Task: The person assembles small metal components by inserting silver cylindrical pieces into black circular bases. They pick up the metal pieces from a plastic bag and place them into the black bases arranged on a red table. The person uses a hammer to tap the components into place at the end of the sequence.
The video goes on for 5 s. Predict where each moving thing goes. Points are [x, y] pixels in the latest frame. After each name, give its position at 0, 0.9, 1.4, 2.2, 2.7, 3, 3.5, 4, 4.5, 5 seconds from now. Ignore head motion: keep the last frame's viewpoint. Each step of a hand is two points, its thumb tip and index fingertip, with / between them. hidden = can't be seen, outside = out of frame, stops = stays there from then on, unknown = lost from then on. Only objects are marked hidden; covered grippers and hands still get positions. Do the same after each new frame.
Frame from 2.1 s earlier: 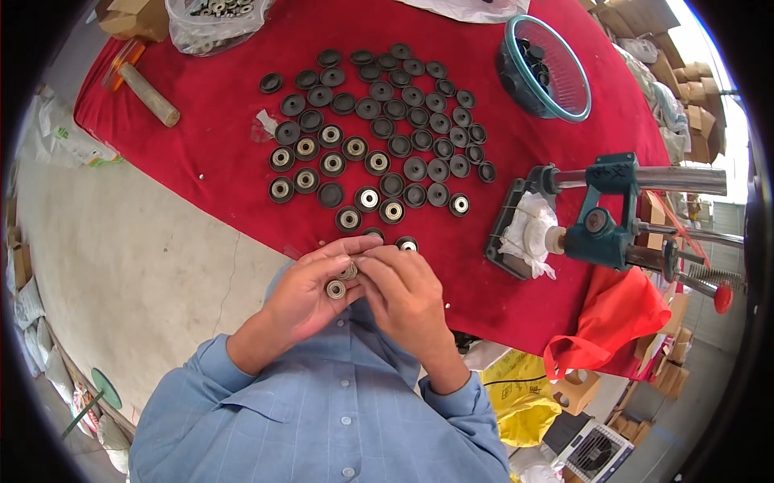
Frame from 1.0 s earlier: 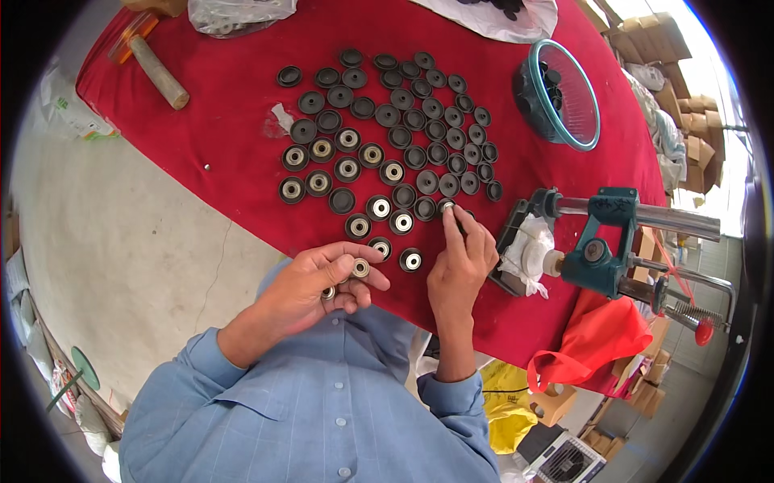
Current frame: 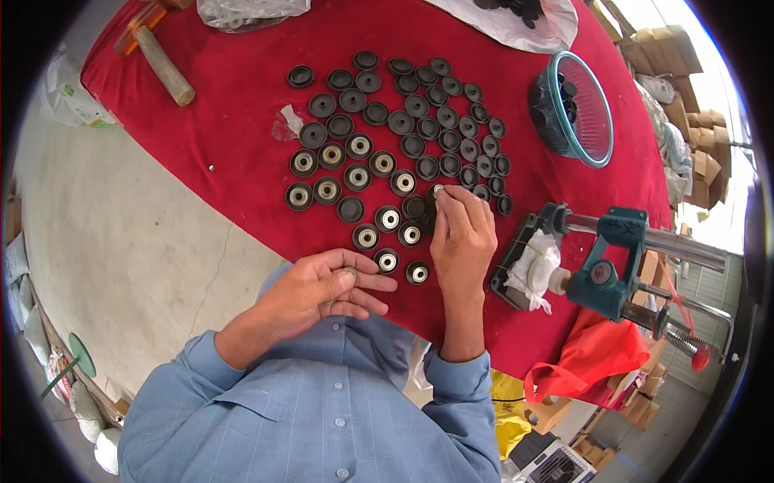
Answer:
silver bearing: hidden hidden hidden [409, 255] [463, 194] stops
silver bearing: hidden hidden hidden hidden hidden [267, 251] [293, 131] [311, 134] stops
left hand: [355, 271]/[375, 269] [358, 276]/[381, 278] [357, 274]/[379, 279] [350, 287]/[367, 267] [280, 251]/[294, 235] [257, 242]/[278, 236] [280, 141]/[292, 119] [287, 150]/[315, 133] [286, 162]/[317, 139] outside
right hand: [443, 205]/[442, 192] [452, 221]/[446, 199] [447, 228]/[444, 201] [418, 256]/[421, 242] [463, 211]/[466, 194] [467, 224]/[465, 202] [461, 229]/[463, 199] [463, 231]/[463, 199] [466, 232]/[465, 199] [484, 229]/[489, 207]

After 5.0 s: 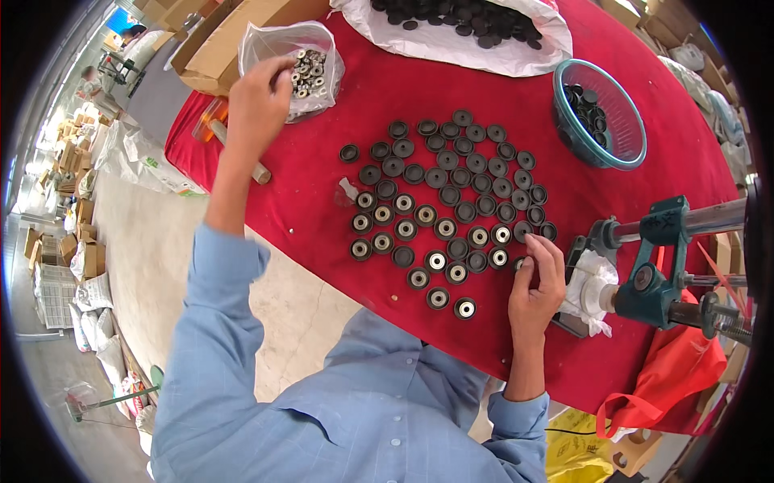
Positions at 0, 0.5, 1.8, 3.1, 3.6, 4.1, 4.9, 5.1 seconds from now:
second handful of silver bearings: hidden hidden [325, 65] [377, 151] [406, 234] [378, 250] [359, 226] [358, 228]
silver bearing: hidden hidden hidden [431, 130] [494, 202] [492, 204] [437, 178] [437, 179]
left hand: [288, 75]/[292, 64] [333, 79]/[311, 62] [334, 65]/[321, 62] [400, 107]/[404, 116] [405, 203]/[424, 213] [368, 243]/[383, 248] [345, 221]/[359, 225] [345, 223]/[359, 229]
right hand: [530, 260]/[528, 237] [528, 265]/[524, 244] [517, 268]/[516, 249] [512, 257]/[520, 231] [526, 239]/[529, 217] [498, 209]/[496, 197] [447, 189]/[440, 172] [452, 199]/[441, 177]

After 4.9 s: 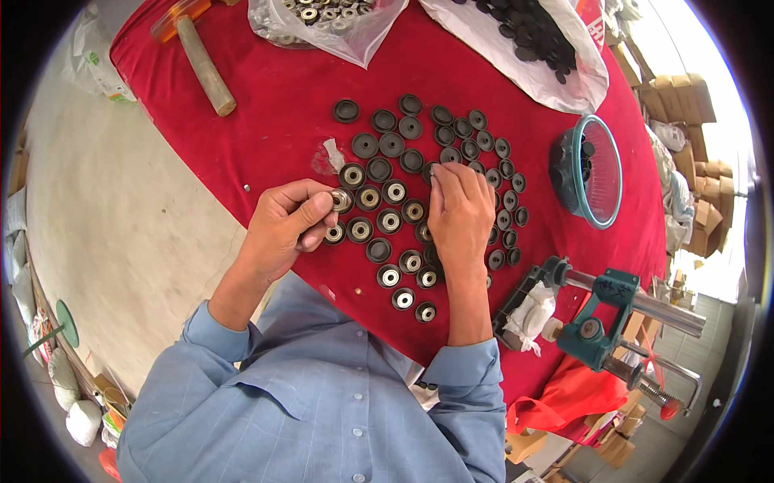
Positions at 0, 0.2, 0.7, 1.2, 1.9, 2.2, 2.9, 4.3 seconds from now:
second handful of silver bearings: [337, 203] [337, 205] [360, 221] [383, 281] [404, 302] [409, 299] [414, 296] [407, 269]
silver bearing: hidden hidden hidden [431, 289] [493, 256] [494, 259] stops
silver bearing: hidden hidden hidden hidden hidden hidden [437, 279] [506, 223]
left hand: [323, 193]/[335, 200] [324, 197]/[335, 205] [354, 215]/[359, 223] [413, 281]/[415, 282] [415, 279]/[431, 286] [423, 273]/[439, 275] [422, 269]/[445, 266] [437, 262]/[433, 271]
right hand: [437, 185]/[438, 167] [438, 197]/[436, 172] [431, 198]/[434, 178] [436, 291]/[441, 277] [487, 276]/[496, 254] [484, 286]/[495, 256] [451, 281]/[460, 267] [449, 276]/[452, 254]

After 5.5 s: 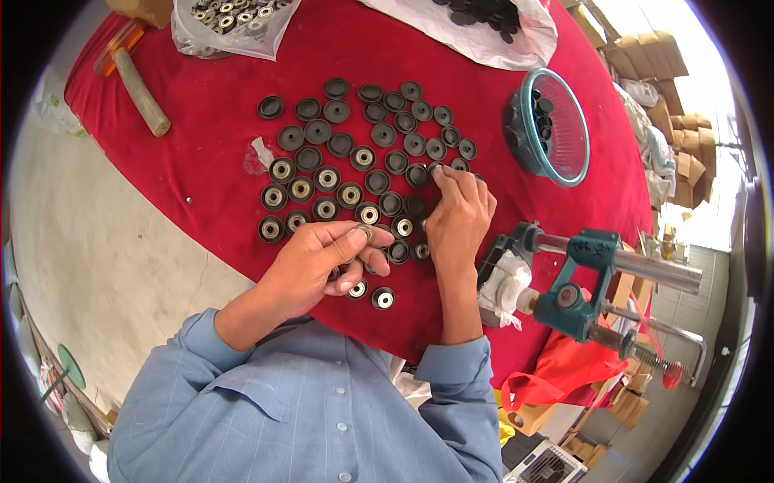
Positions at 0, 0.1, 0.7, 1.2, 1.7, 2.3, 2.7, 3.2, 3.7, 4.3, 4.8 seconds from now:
second handful of silver bearings: [351, 251] [357, 250] [348, 252] [340, 253] [348, 260] [318, 247] [298, 237] [272, 224] [295, 232] hidden hidden
silver bearing: [364, 233] [371, 235] [408, 214] [459, 170] stops
silver bearing: hidden hidden hidden [350, 235] [362, 245] [369, 248] [485, 152] [469, 146] stops
silver bearing: hidden hidden hidden hidden hidden hidden hidden hidden hidden [353, 232] [442, 145]
left hand: [361, 226]/[385, 243] [365, 231]/[387, 251] [367, 241]/[378, 242] [353, 228]/[373, 232] [359, 238]/[383, 247] [360, 250]/[374, 256] [293, 245]/[313, 203] [273, 223]/[288, 214] [297, 228]/[313, 209] [345, 235]/[344, 207] [266, 196]/[267, 177]
right hand: [440, 195]/[438, 172] [442, 197]/[441, 174] [419, 219]/[419, 211] [463, 178]/[464, 167] [457, 194]/[457, 167] [377, 255]/[376, 236] [485, 159]/[490, 151] [474, 152]/[475, 144] [470, 172]/[465, 150] [362, 239]/[361, 222] [448, 151]/[450, 144]

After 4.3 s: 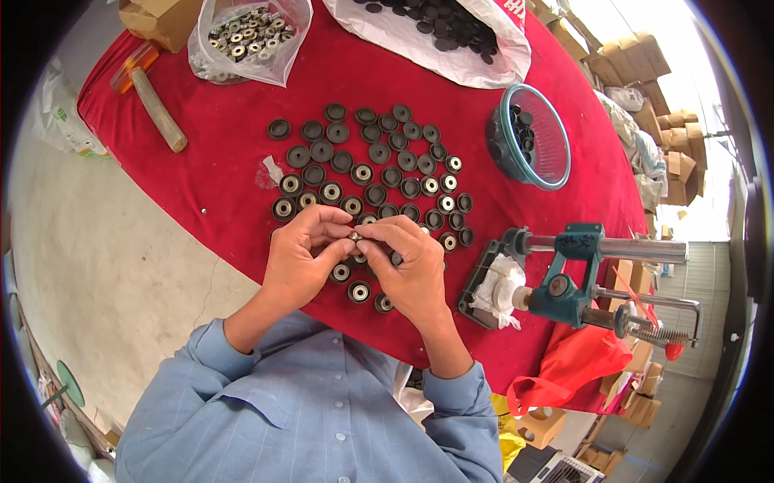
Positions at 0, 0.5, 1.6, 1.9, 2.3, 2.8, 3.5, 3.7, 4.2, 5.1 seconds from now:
third handful of silver bearings: hidden hidden hidden hidden [263, 31] [216, 18] [349, 209] [327, 218] [317, 264] [328, 246]
silver bearing: [354, 237] [431, 158] [425, 163] stops
silver bearing: hidden hidden hidden hidden hidden hidden [370, 222] [395, 204] [410, 159] [402, 161]
left hand: [347, 242]/[346, 217] [274, 208]/[275, 191] [271, 43]/[255, 31] [279, 48]/[267, 32] [277, 37]/[266, 31] outside [343, 176]/[368, 166] [320, 187]/[342, 183] [321, 230]/[340, 245] [319, 215]/[345, 208]
right hand: [363, 244]/[361, 228] [437, 164]/[438, 157] [449, 209]/[451, 183] [455, 225]/[455, 207] [454, 227]/[454, 212] [446, 225]/[445, 209] [365, 232]/[372, 211] [399, 210]/[401, 195] [412, 164]/[413, 155] [357, 237]/[347, 204]

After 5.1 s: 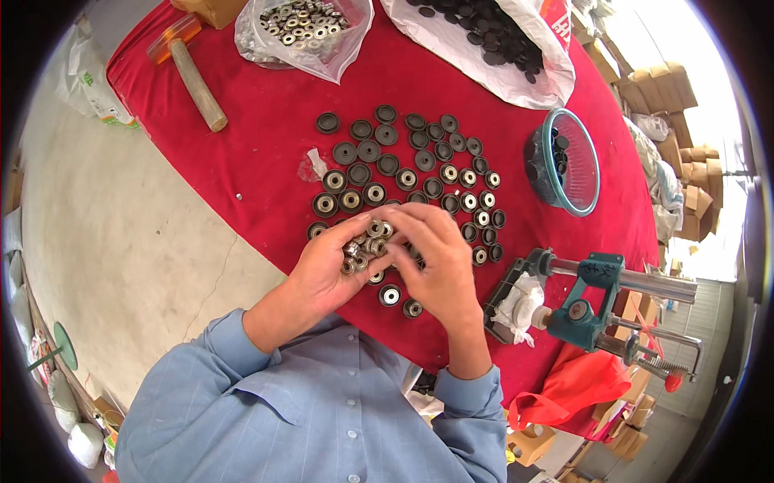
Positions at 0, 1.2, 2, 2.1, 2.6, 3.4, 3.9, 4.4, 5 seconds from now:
third handful of silver bearings: [365, 248] [342, 251] [336, 257] [330, 258] [304, 247] [294, 223] [296, 237] [291, 237] [302, 231]
silver bearing: [379, 228] [424, 161] stops
silver bearing: hidden hidden [348, 235] [342, 240] [349, 154] [341, 156] stops
silver bearing: hidden hidden hidden hidden hidden [312, 207] [368, 162] [370, 153] [365, 151]
left hand: [360, 216]/[386, 212] [343, 219]/[374, 212] [330, 221]/[360, 211] [326, 219]/[356, 210] [295, 216]/[329, 208] [285, 190]/[319, 176] [292, 199]/[329, 187] [287, 201]/[321, 190] [298, 197]/[333, 178]
right hand: [398, 243]/[394, 210] [432, 181]/[427, 162] [359, 243]/[347, 224] [353, 244]/[343, 227] [355, 159]/[352, 148] [338, 209]/[333, 181] [371, 180]/[374, 163] [381, 173]/[373, 149] [329, 234]/[318, 204]

